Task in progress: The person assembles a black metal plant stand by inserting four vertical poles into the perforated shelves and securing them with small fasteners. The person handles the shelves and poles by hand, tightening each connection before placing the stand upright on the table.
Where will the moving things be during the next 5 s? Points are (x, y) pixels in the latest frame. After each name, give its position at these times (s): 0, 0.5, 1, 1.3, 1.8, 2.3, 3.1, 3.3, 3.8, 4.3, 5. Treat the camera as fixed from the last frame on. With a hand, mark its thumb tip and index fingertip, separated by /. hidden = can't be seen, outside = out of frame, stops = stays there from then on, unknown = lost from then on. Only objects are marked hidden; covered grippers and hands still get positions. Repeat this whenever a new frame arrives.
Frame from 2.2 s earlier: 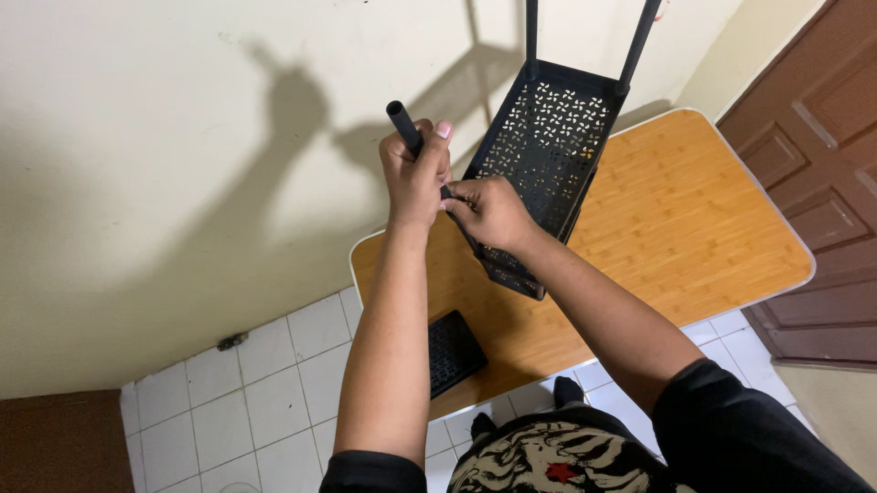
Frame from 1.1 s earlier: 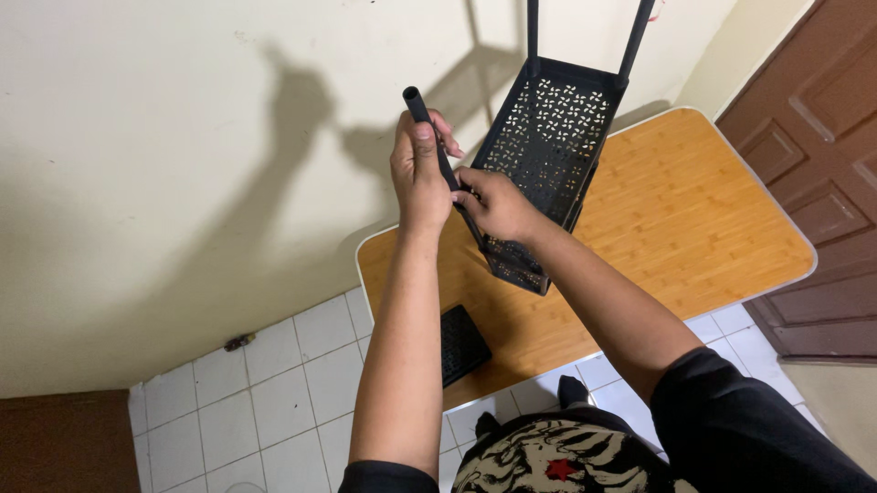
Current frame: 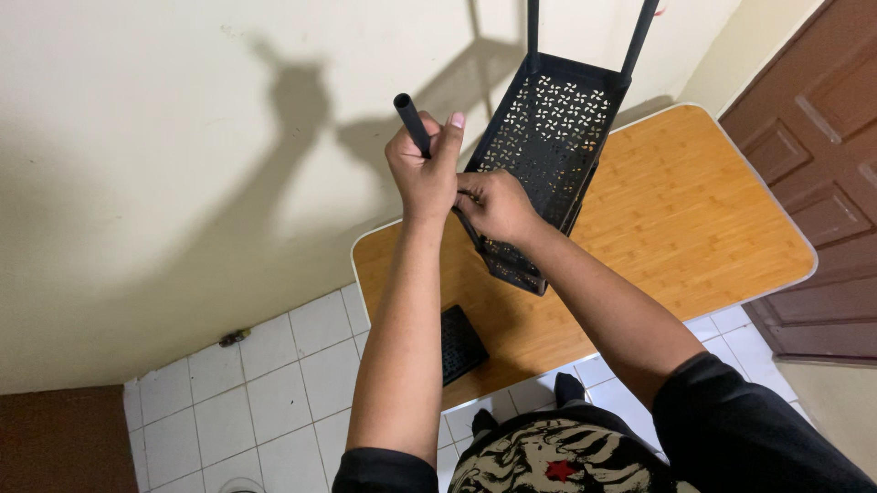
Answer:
left hand: (458, 117)/(437, 156) (462, 132)/(444, 157) (429, 131)/(439, 122) (430, 127)/(438, 126) (427, 123)/(438, 128) (457, 117)/(436, 154) (456, 126)/(445, 131) (435, 132)/(446, 131) (439, 124)/(445, 112) (451, 121)/(442, 138) (454, 120)/(444, 140)
right hand: (455, 200)/(446, 189) (450, 203)/(449, 191) (463, 205)/(449, 186) (468, 203)/(450, 181) (468, 201)/(449, 186) (464, 201)/(460, 201) (465, 204)/(454, 190) (469, 205)/(455, 194) (472, 196)/(452, 182) (464, 195)/(462, 194) (462, 200)/(457, 188)

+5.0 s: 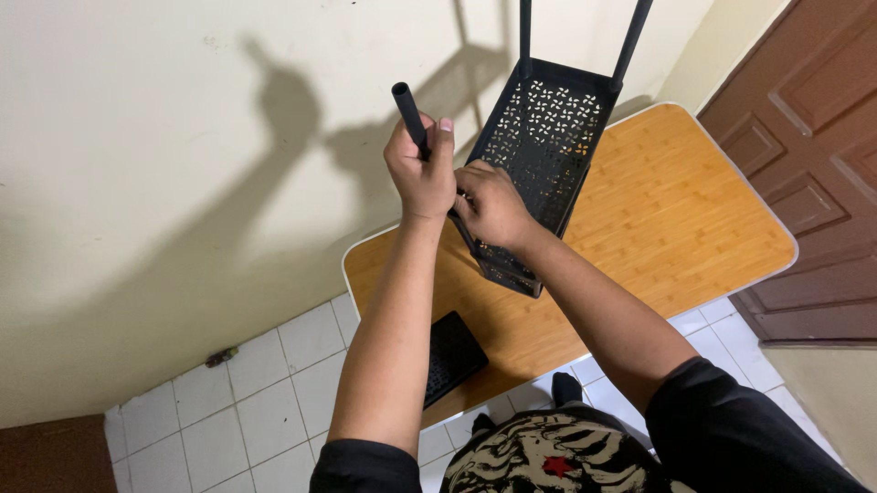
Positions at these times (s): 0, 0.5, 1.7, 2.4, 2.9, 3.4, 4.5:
left hand: (445, 121)/(436, 141) (413, 127)/(436, 124) (416, 115)/(430, 141) (421, 132)/(433, 129) (427, 129)/(435, 131) (443, 122)/(437, 149) (446, 119)/(441, 151)

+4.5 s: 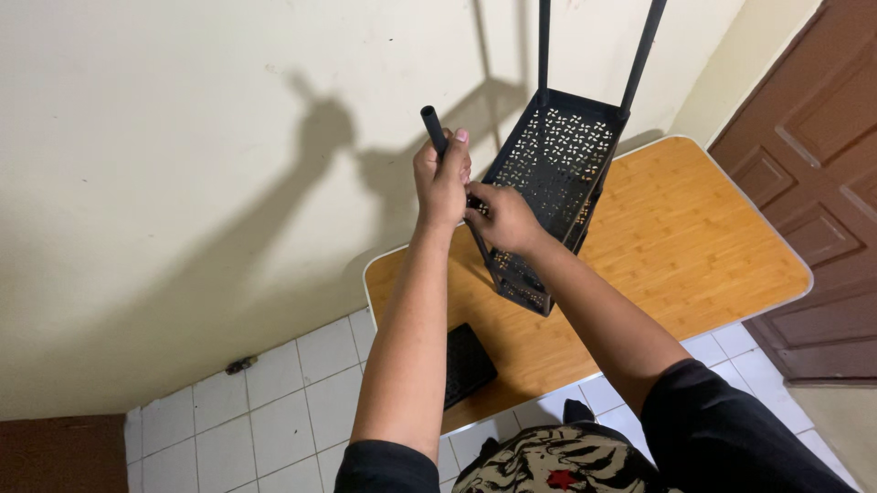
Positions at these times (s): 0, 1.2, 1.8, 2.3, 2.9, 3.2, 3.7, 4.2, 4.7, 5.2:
black tubular pole: (445, 153) (473, 177) stops
left hand: (463, 132)/(458, 161) (430, 179)/(405, 169) (377, 229)/(350, 223) (332, 286)/(306, 284) (354, 325)/(334, 323) (362, 337)/(352, 337) (355, 353)/(339, 346) (380, 403)/(361, 388) (414, 435)/(403, 424) (437, 443)/(436, 440)
right hand: (468, 215)/(464, 197) (461, 203)/(478, 157) (417, 244)/(427, 205) (382, 259)/(388, 226) (397, 277)/(396, 250) (401, 283)/(400, 257) (403, 305)/(405, 277) (411, 356)/(411, 329) (437, 389)/(433, 367) (459, 416)/(454, 401)

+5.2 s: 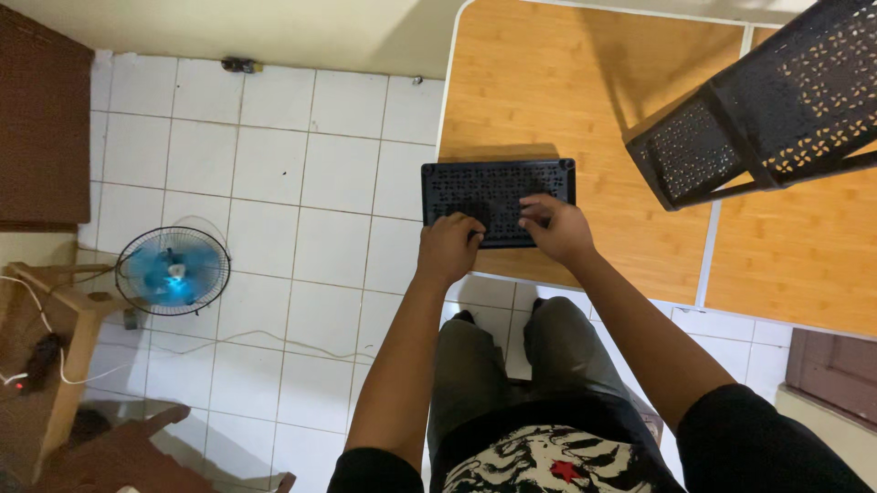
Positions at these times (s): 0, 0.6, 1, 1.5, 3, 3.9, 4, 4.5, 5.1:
black perforated tiered stand: (774, 116) (774, 116) (774, 116) (774, 116) outside outside outside outside outside
black tubular pole: hidden (500, 247) (509, 241) (574, 240) outside outside outside hidden hidden
left hand: (479, 238)/(479, 233) (488, 251)/(479, 244) (495, 243)/(485, 239) (550, 255)/(508, 240) outside outside outside unknown
right hand: (521, 222)/(524, 202) (515, 259)/(514, 242) (520, 251)/(526, 235) (588, 259)/(624, 245) outside outside outside outside outside

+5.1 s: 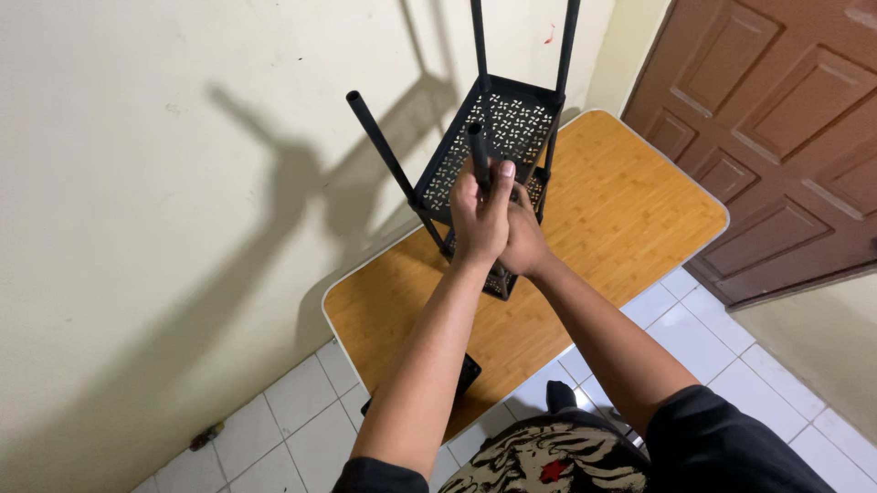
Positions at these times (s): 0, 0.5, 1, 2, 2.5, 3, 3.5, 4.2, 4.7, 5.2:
black tubular pole: (485, 185) (487, 196) (486, 195) (487, 204) (495, 212) (487, 205) (480, 193) stops
left hand: (510, 165)/(503, 181) (512, 169)/(498, 199) (514, 172)/(493, 203) (485, 189)/(493, 186) (518, 175)/(502, 213) (493, 196)/(494, 198) (487, 181)/(494, 186) (510, 180)/(498, 192) (507, 177)/(494, 196) (507, 171)/(494, 200)
right hand: (478, 228)/(470, 208) (471, 228)/(471, 208) (479, 236)/(472, 218) (471, 242)/(471, 225) (477, 239)/(480, 213) (479, 249)/(478, 224) (471, 234)/(475, 214) (473, 232)/(480, 197) (485, 255)/(474, 225) (487, 244)/(477, 222)

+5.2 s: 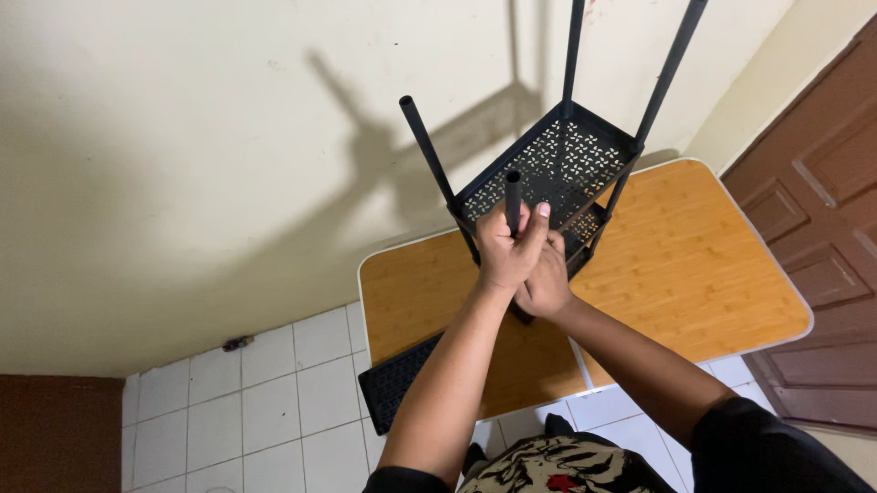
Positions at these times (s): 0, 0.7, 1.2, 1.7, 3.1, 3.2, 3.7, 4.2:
black perforated tiered stand: (547, 200) (538, 210) (552, 214) (556, 215) (559, 219) (560, 220) (555, 229) (551, 225)
black tubular pole: (514, 225) (512, 208) (508, 204) (501, 214) (500, 213) (500, 211) (473, 190) (456, 187)
left hand: (544, 206)/(523, 230) (544, 200)/(519, 225) (532, 186)/(526, 207) (527, 197)/(509, 225) (524, 214)/(502, 230) (524, 213)/(499, 228) (491, 174)/(496, 191) (465, 158)/(474, 154)
right hand: (508, 269)/(505, 243) (502, 257)/(504, 233) (491, 253)/(501, 231) (488, 258)/(495, 233) (486, 261)/(494, 244) (487, 261)/(495, 242) (660, 129)/(720, 115) (637, 131)/(669, 167)

